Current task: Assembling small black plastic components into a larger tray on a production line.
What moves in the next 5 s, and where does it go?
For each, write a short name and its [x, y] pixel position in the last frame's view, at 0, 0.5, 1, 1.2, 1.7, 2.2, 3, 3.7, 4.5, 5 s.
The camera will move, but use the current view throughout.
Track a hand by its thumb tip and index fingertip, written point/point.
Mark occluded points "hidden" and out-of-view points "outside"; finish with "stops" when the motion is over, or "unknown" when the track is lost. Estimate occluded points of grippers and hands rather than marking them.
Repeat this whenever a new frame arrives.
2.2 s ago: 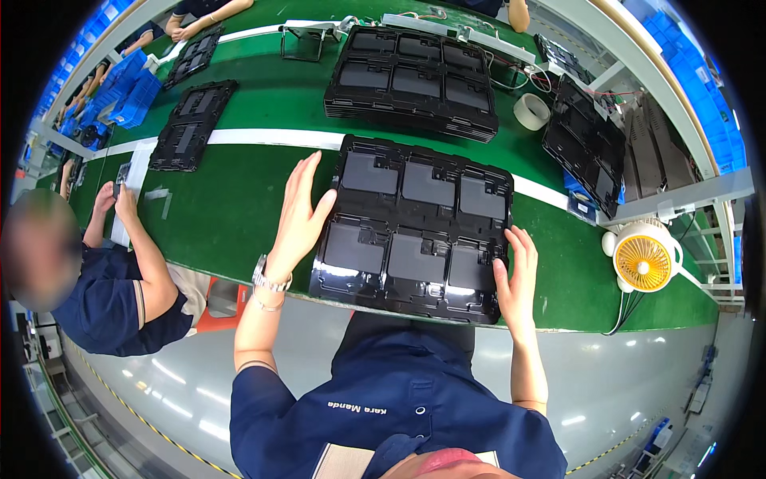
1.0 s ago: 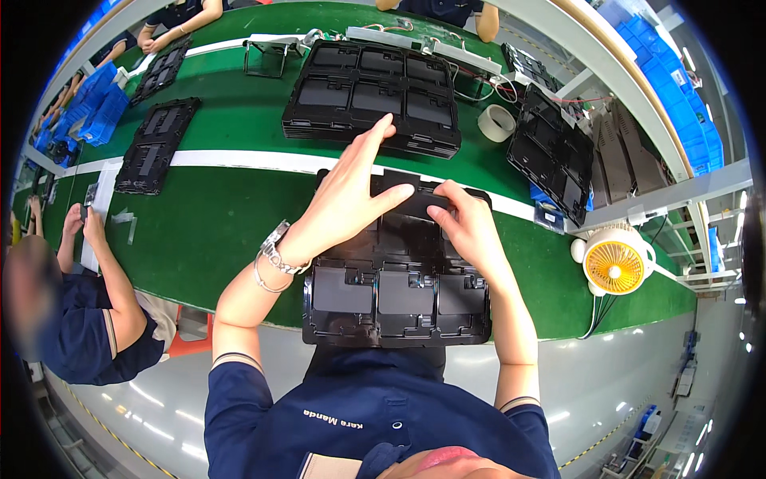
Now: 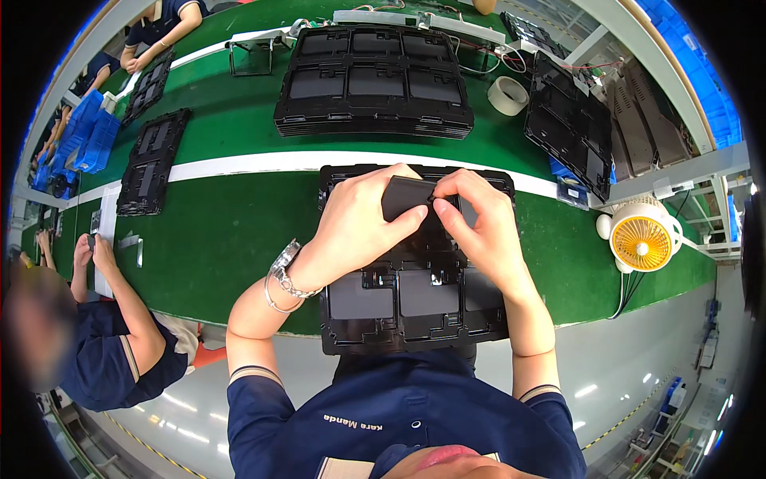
flat black plastic component: [416, 201] [419, 205] [417, 207] [416, 204] [418, 205] [416, 206] [409, 204] [409, 204] [437, 206] [431, 220]
left hand: [422, 212]/[415, 193] [425, 216]/[414, 195] [426, 216]/[415, 196] [421, 211]/[413, 190] [424, 209]/[414, 192] [422, 210]/[409, 191] [422, 206]/[410, 189] [423, 203]/[406, 192] [417, 179]/[414, 131] [389, 174]/[386, 110]
right hand: [438, 206]/[441, 196] [438, 206]/[443, 199] [440, 207]/[444, 202] [437, 205]/[441, 198] [438, 205]/[442, 198] [437, 205]/[442, 200] [427, 202]/[428, 199] [430, 197]/[429, 193] [473, 197]/[471, 199] [466, 212]/[469, 202]

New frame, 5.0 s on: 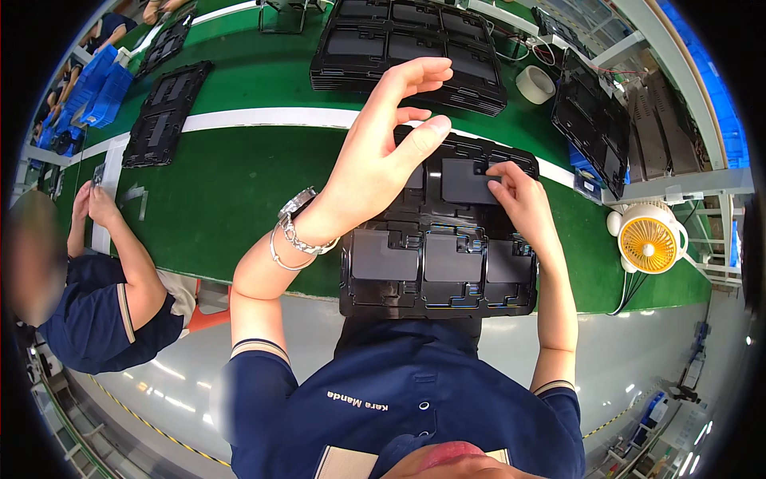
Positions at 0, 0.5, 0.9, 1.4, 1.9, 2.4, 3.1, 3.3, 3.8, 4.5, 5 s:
flat black plastic component: [469, 182] [456, 172] stops
flat black plastic component: hidden hidden [506, 182] [510, 181] [460, 171] [461, 178] [462, 182] [460, 178] [459, 176] [505, 197] [508, 183]
left hand: [445, 125]/[445, 65] [447, 137]/[450, 74] [450, 145]/[456, 86] [469, 179]/[475, 136] [467, 180]/[451, 167] [468, 189]/[456, 170] [467, 195]/[454, 179] [466, 186]/[453, 169] [466, 184]/[446, 173] [446, 210]/[452, 173] [363, 273]/[358, 224]
right hand: [491, 186]/[494, 177] [471, 195]/[487, 173] [507, 175]/[511, 165] [513, 170]/[521, 158] [494, 170]/[489, 163] [478, 187]/[482, 179] [473, 187]/[479, 184] [473, 181]/[475, 180] [470, 181]/[468, 178] [524, 201]/[523, 198] [522, 192]/[531, 171]

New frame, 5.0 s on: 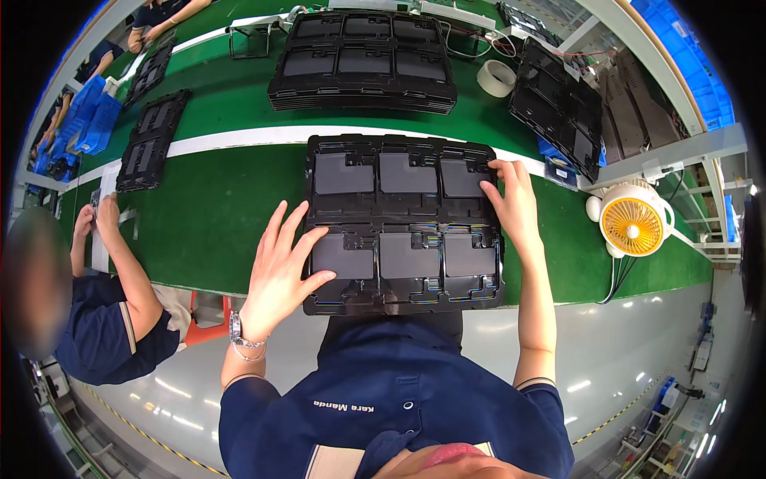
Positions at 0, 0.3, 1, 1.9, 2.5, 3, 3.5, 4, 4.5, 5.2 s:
flat black plastic component: [342, 255] [337, 256] [390, 274] [395, 276] [396, 279] [389, 277] [392, 279] [393, 278] [393, 279] [366, 283]
left hand: [328, 276]/[317, 230] [335, 266]/[322, 245] [399, 278]/[391, 263] [399, 274]/[388, 257] [400, 278]/[388, 262] [398, 277]/[385, 265] [401, 276]/[388, 263] [403, 278]/[390, 267] [403, 279]/[387, 274] [363, 279]/[353, 266]
right hand: [485, 186]/[492, 163] [481, 185]/[500, 150] [420, 261]/[422, 258] [413, 266]/[417, 260] [411, 269]/[417, 262] [405, 274]/[410, 266] [409, 274]/[411, 266] [408, 276]/[406, 271] [405, 276]/[403, 272] [412, 263]/[408, 254]

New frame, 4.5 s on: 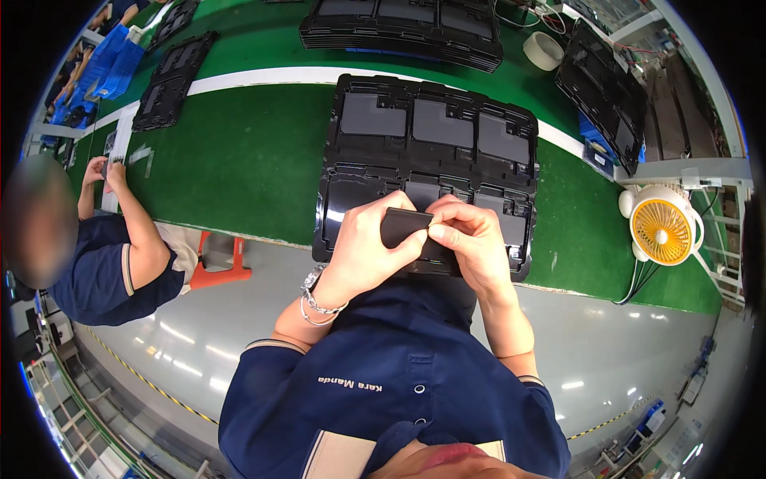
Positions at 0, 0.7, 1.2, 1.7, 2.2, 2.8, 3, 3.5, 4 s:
flat black plastic component: [414, 232] [384, 233] [359, 200] stops
left hand: [425, 234]/[408, 227] [381, 229]/[373, 213] [351, 195]/[342, 168] unknown
right hand: [428, 231]/[426, 227] [437, 218]/[434, 208] [435, 204]/[435, 181] [593, 283]/[635, 229] unknown

